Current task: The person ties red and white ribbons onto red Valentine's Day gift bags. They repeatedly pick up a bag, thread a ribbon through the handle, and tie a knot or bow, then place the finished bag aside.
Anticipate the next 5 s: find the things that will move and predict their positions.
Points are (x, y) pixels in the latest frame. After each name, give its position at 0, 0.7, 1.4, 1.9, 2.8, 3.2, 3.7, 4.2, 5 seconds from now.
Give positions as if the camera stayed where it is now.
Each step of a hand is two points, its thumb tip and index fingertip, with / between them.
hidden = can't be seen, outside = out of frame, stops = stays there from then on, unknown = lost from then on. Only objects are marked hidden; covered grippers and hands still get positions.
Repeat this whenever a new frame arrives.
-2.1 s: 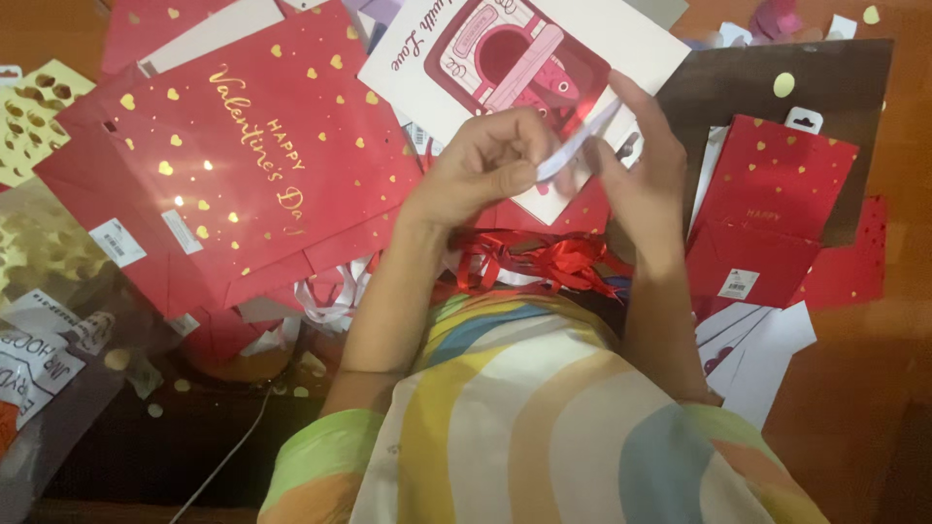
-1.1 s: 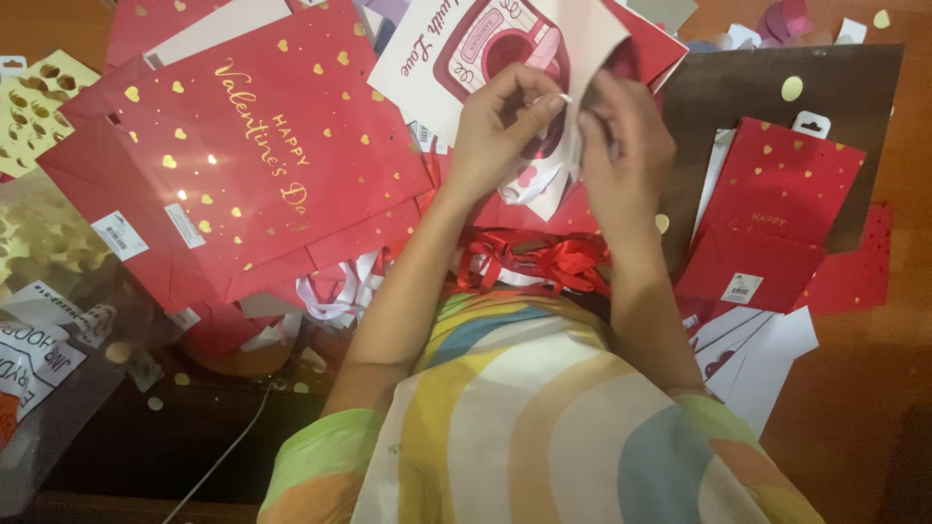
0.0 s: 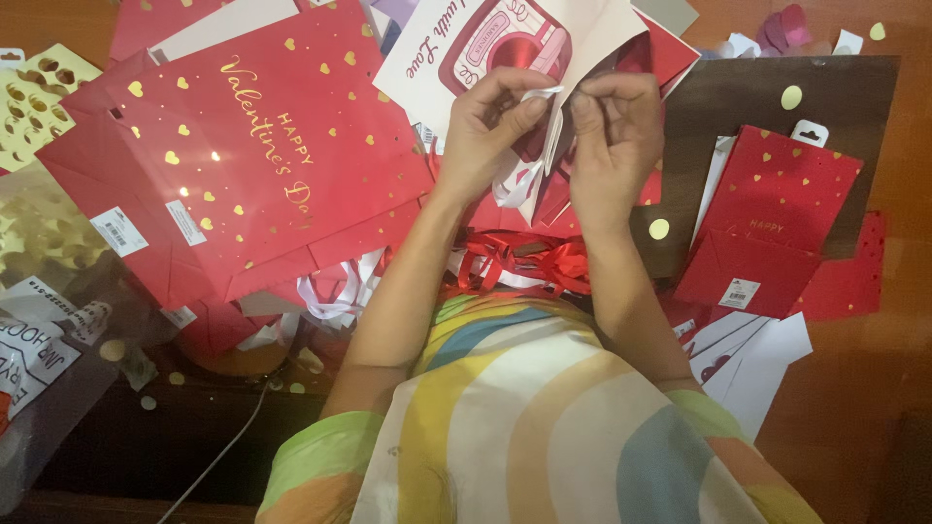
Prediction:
white 'Packed with Love' gift bag: (513, 55) (512, 54) (520, 72) (518, 72) (518, 59) (519, 59) (520, 61) (569, 60) (292, 125)
white ribbon: (517, 178) (518, 182) (536, 161) (544, 153) (522, 139) (520, 136) (526, 138) (522, 282) (534, 282)
left hand: (540, 104)/(545, 85) (540, 102)/(546, 73) (559, 173)/(556, 103) (547, 162)/(555, 143) (538, 160)/(533, 117) (535, 154)/(536, 113) (543, 158)/(548, 121) (546, 305)/(564, 291) (563, 262)/(576, 247)
right hand: (579, 95)/(595, 91) (559, 97)/(569, 95) (597, 149)/(608, 106) (569, 171)/(578, 139) (559, 136)/(572, 126) (550, 142)/(564, 133) (560, 139)/(562, 123) (657, 120)/(680, 88) (501, 131)/(537, 45)

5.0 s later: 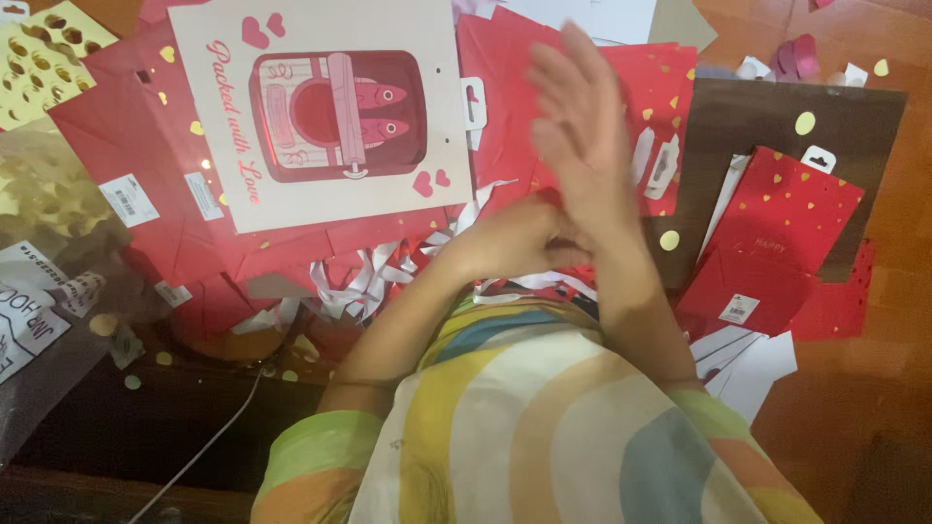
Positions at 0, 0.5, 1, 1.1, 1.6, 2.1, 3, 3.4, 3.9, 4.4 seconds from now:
red Valentine's gift bag with gold hearts: (561, 116) (568, 123) (587, 128) (585, 125) (568, 123) (568, 118) (551, 116) (550, 112) (557, 123) (543, 126)
white ribbon: (642, 154) (654, 155) (672, 137) (668, 128) (650, 124) (554, 71) (531, 64) (530, 59) (541, 53) (522, 60)
left hand: (583, 265)/(597, 250) (648, 189)/(638, 145) (644, 148)/(632, 153) (624, 133)/(616, 142) (621, 158)/(632, 116) (617, 155)/(605, 147) (583, 159)/(575, 158) (578, 156)/(574, 155) (599, 135)/(612, 105) (605, 102)/(615, 77)
right hand: (541, 129)/(581, 48) (691, 154)/(700, 128) (614, 185)/(658, 125) (616, 178)/(658, 117) (665, 175)/(667, 153) (653, 168)/(659, 152) (594, 170)/(611, 153) (603, 176)/(604, 162) (635, 158)/(640, 140) (645, 111)/(652, 80)

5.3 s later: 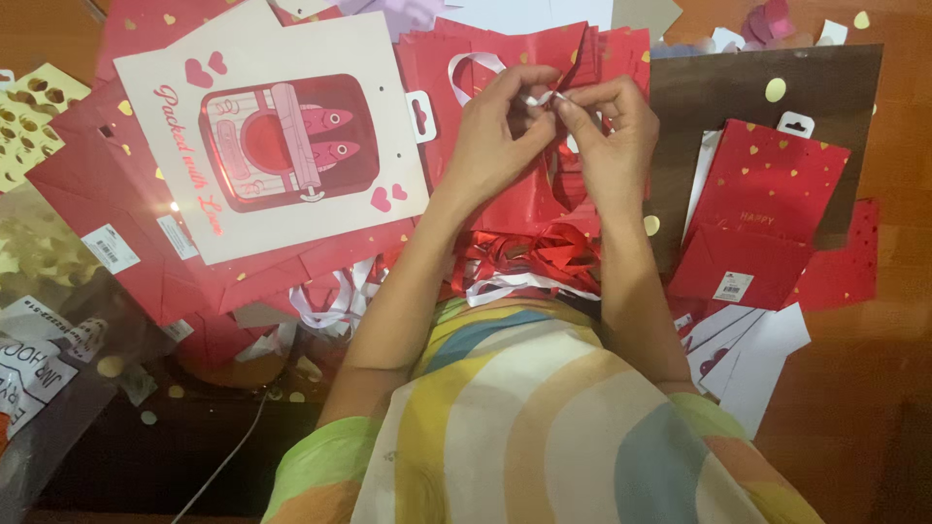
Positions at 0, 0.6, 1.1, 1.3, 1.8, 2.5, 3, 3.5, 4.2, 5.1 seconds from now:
red Valentine's gift bag with gold hearts: (495, 128) (496, 129) (496, 130) (501, 131) (613, 89) (476, 148) (479, 137) (482, 129) (467, 127) (463, 126)
white ribbon: (463, 70) (466, 71) (471, 70) (473, 69) (484, 194) (513, 271) stops
red ribbon: hidden hidden hidden hidden hidden (542, 137) (553, 131) (561, 152) (528, 148) (517, 149)
left hand: (550, 115)/(550, 72) (553, 122)/(562, 77) (549, 107)/(554, 80) (543, 101)/(547, 87) (557, 287)/(558, 264) (571, 162)/(546, 138) (526, 143)/(529, 149) (576, 163)/(568, 133) (551, 146)/(546, 138) (540, 144)/(539, 140)
right hand: (564, 104)/(578, 102) (564, 102)/(576, 99) (576, 101)/(579, 88) (581, 124)/(597, 97) (730, 112)/(742, 100) (609, 154)/(602, 138) (602, 133)/(602, 131) (619, 122)/(607, 125) (570, 156)/(578, 144) (558, 153)/(564, 148)

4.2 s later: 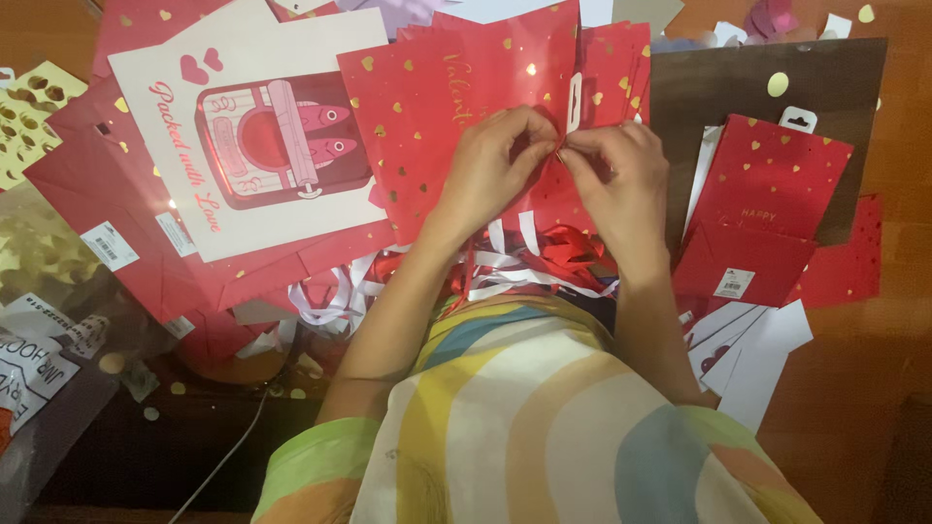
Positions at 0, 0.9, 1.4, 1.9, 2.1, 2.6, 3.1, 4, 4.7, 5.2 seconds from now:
red Valentine's gift bag with gold hearts: (466, 124) (462, 123) (465, 124) (549, 79) (416, 88) (303, 118) stops
red Valentine's gift bag with gold hearts: (615, 73) (615, 73) (615, 73) (615, 73) (615, 73) (615, 73) (555, 109) (558, 119) (538, 98) (536, 94)
red ribbon: (527, 146) (515, 146) (515, 145) (547, 285) (549, 264) (565, 257) hidden hidden hidden hidden
red ribbon: hidden hidden hidden hidden hidden hidden (609, 149) (569, 104) (537, 87) (531, 85)
left hand: (550, 143)/(545, 135) (539, 142)/(538, 137) (537, 159)/(546, 140) (552, 316)/(572, 304) (557, 288)/(572, 281) (566, 215)/(571, 208) (608, 170)/(594, 161) (556, 125)/(549, 73) (564, 146)/(556, 143) (560, 147)/(558, 139)
right hand: (569, 154)/(577, 142) (557, 151)/(563, 146) (572, 156)/(569, 154) (666, 132)/(696, 76) (569, 111)/(577, 60) (641, 116)/(636, 97) (626, 151)/(624, 131) (614, 160)/(650, 111) (595, 164)/(590, 143) (578, 154)/(585, 144)

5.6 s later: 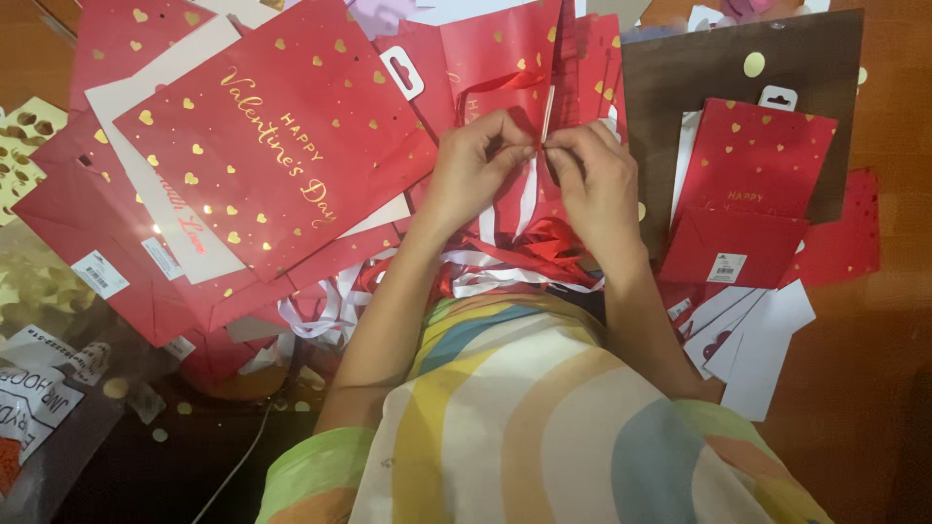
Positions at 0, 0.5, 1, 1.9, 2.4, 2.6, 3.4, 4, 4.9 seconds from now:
red Valentine's gift bag with gold hearts: (492, 99) (492, 98) (483, 106) (471, 112) (467, 114) (468, 114) (505, 112) (450, 103) (434, 110)
red ribbon: (492, 86) (497, 86) (511, 88) (502, 110) (499, 108) (500, 107) (518, 155) (517, 271) (517, 271)
left hand: (526, 146)/(519, 148) (527, 147)/(517, 150) (517, 102)/(518, 64) (511, 95)/(511, 87) (507, 103)/(511, 89) (505, 108)/(508, 90) (556, 197)/(561, 183) (537, 374)/(571, 336) (535, 128)/(525, 131)
right hand: (555, 150)/(553, 141) (559, 144)/(562, 142) (556, 144)/(567, 103) (533, 103)/(533, 94) (534, 96)/(533, 86) (532, 96)/(531, 87) (603, 96)/(605, 75) (613, 144)/(642, 130) (521, 152)/(542, 113)

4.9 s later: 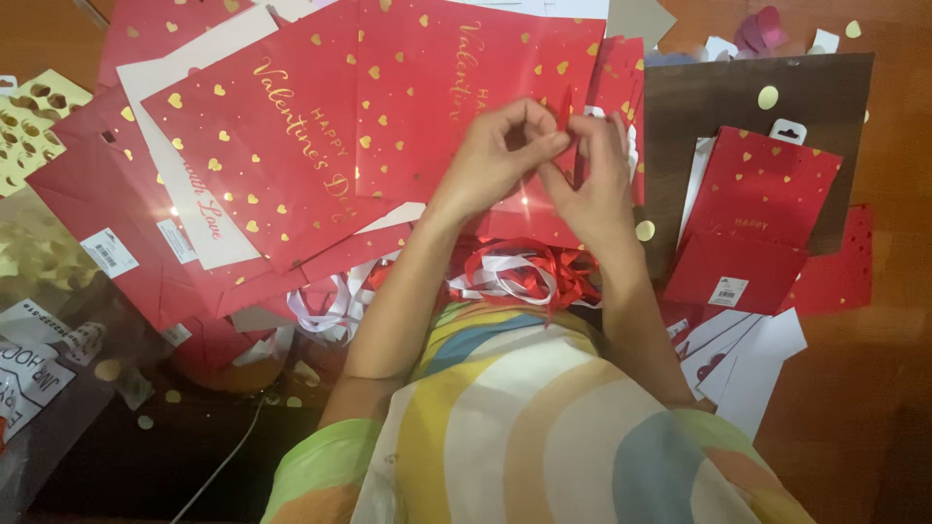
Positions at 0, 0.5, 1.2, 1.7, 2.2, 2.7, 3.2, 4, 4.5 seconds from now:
red ribbon: (561, 116) (534, 92) (536, 96) (538, 100) (540, 101) (544, 101) (539, 105) (523, 119) (511, 131)
left hand: (561, 137)/(551, 140) (520, 119)/(527, 96) (543, 140)/(536, 137) (542, 142)/(537, 139) (543, 145)/(540, 136) (543, 151)/(551, 136) (552, 110)/(540, 56) (537, 118)/(537, 104) (541, 122)/(542, 115)
right hand: (543, 160)/(567, 124) (558, 159)/(585, 100) (573, 158)/(568, 134) (579, 150)/(574, 145) (576, 154)/(570, 142) (580, 148)/(573, 141) (569, 143)/(582, 121) (579, 126)/(582, 111) (583, 124)/(588, 115)

